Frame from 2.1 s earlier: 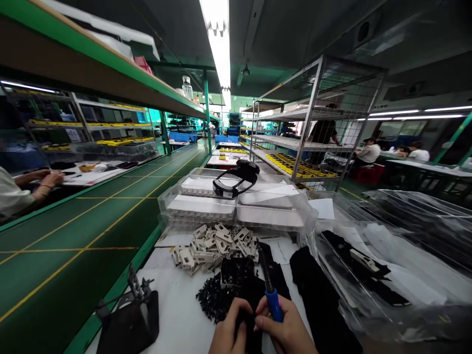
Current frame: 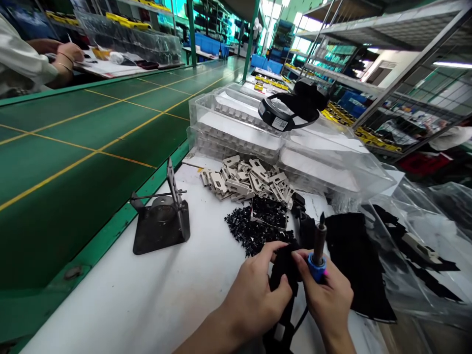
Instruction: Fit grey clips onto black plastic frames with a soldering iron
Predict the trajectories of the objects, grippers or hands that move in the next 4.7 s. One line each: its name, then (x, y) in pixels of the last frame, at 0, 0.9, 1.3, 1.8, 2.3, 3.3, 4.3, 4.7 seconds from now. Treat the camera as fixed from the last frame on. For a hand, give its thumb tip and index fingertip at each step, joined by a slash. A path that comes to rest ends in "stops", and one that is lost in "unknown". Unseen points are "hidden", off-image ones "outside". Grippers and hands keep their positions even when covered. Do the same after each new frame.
blue-handled soldering iron: (317, 260) (316, 262) (298, 266) (340, 255) (346, 253) (320, 260) (316, 269) (319, 270)
black plastic frame: (282, 298) (278, 304) (275, 310) (281, 309) (288, 310) (236, 283) (235, 287) (247, 286)
left hand: (287, 278)/(288, 246) (288, 273)/(288, 244) (283, 260)/(283, 264) (289, 258)/(281, 263) (296, 262)/(290, 278) (251, 270)/(242, 281) (260, 281)/(246, 297) (270, 290)/(251, 300)
right hand: (298, 257)/(294, 260) (295, 257)/(292, 260) (292, 264)/(283, 265) (312, 253)/(312, 256) (322, 257)/(319, 277) (324, 267)/(330, 284) (317, 277)/(330, 284) (320, 278)/(333, 287)

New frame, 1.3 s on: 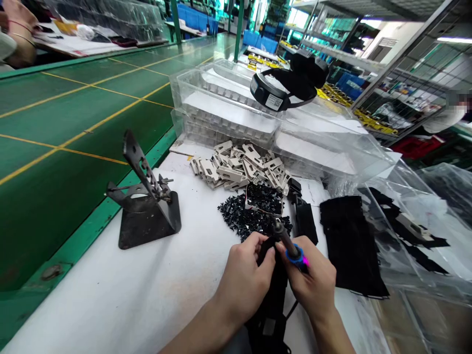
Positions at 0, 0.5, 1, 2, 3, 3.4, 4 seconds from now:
blue-handled soldering iron: (293, 252) (337, 239) (343, 237) (315, 245) (312, 254) (314, 255) (320, 255)
black plastic frame: (270, 297) (275, 297) (283, 298) (226, 275) (226, 278) (238, 277) (226, 276)
left hand: (278, 247)/(277, 251) (283, 245)/(275, 250) (291, 249)/(285, 264) (242, 260)/(234, 272) (252, 271)/(240, 286) (262, 281)/(243, 291) (249, 279)/(236, 292)
right hand: (287, 250)/(278, 252) (308, 238)/(308, 241) (318, 242)/(315, 262) (320, 251)/(325, 267) (312, 262)/(326, 267) (316, 263)/(329, 271) (327, 261)/(335, 273)

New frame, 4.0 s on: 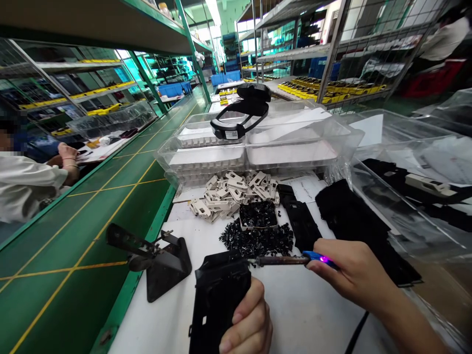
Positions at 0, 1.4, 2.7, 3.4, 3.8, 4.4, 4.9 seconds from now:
blue-handled soldering iron: (306, 260) (308, 263) (340, 241) (262, 207) (272, 226) (273, 238) (276, 230)
black plastic frame: (219, 305) (221, 308) (233, 296) (242, 296) (247, 309) (254, 310) (257, 314)
left hand: (235, 303)/(235, 318) (242, 303)/(235, 319) (225, 247)/(230, 259) (231, 256)/(215, 231) (244, 264)/(248, 242) (251, 261)/(255, 245) (254, 262)/(260, 251)
right hand: (307, 264)/(330, 273) (309, 270)/(331, 276) (306, 237)/(314, 239) (251, 216)/(259, 221) (250, 246)/(257, 248) (251, 252)/(262, 255) (257, 252)/(272, 249)

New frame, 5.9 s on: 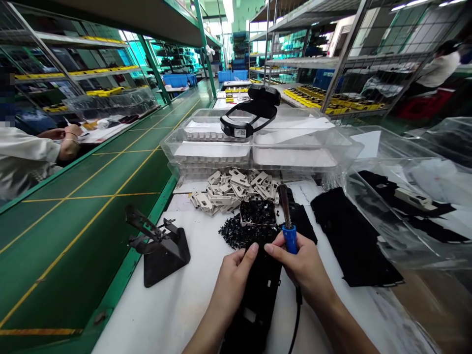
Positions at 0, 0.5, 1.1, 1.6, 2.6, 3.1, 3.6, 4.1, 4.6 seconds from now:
blue-handled soldering iron: (289, 229) (319, 227) (292, 246) (292, 249) (293, 250) stops
black plastic frame: (255, 298) (231, 294) (216, 286) (218, 289) (221, 290) stops
left hand: (258, 245)/(257, 262) (234, 243)/(240, 283) (240, 281)/(227, 301) (246, 278)/(228, 302) (250, 284)/(231, 304) (249, 284)/(233, 303) (253, 282)/(232, 300) stops
right hand: (266, 245)/(277, 250) (301, 233)/(311, 241) (293, 254)/(305, 254) (292, 254)/(307, 257) (295, 255)/(311, 258) (296, 256)/(313, 260) stops

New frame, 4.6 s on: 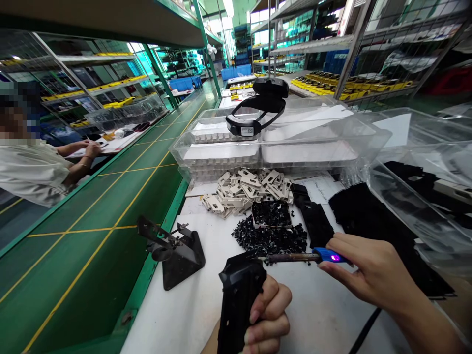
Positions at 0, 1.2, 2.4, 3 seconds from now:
blue-handled soldering iron: (316, 257) (326, 209) (290, 238) (305, 242)
black plastic frame: (239, 305) (245, 279) (266, 295) hidden
grey clip: hidden (282, 216) (272, 256) (275, 258)
left hand: (271, 295)/(250, 313) (236, 244)/(240, 238) (288, 279)/(271, 241) unknown
right hand: (321, 264)/(338, 266) (282, 218)/(282, 206) (267, 257)/(279, 256) (279, 258)/(292, 261)

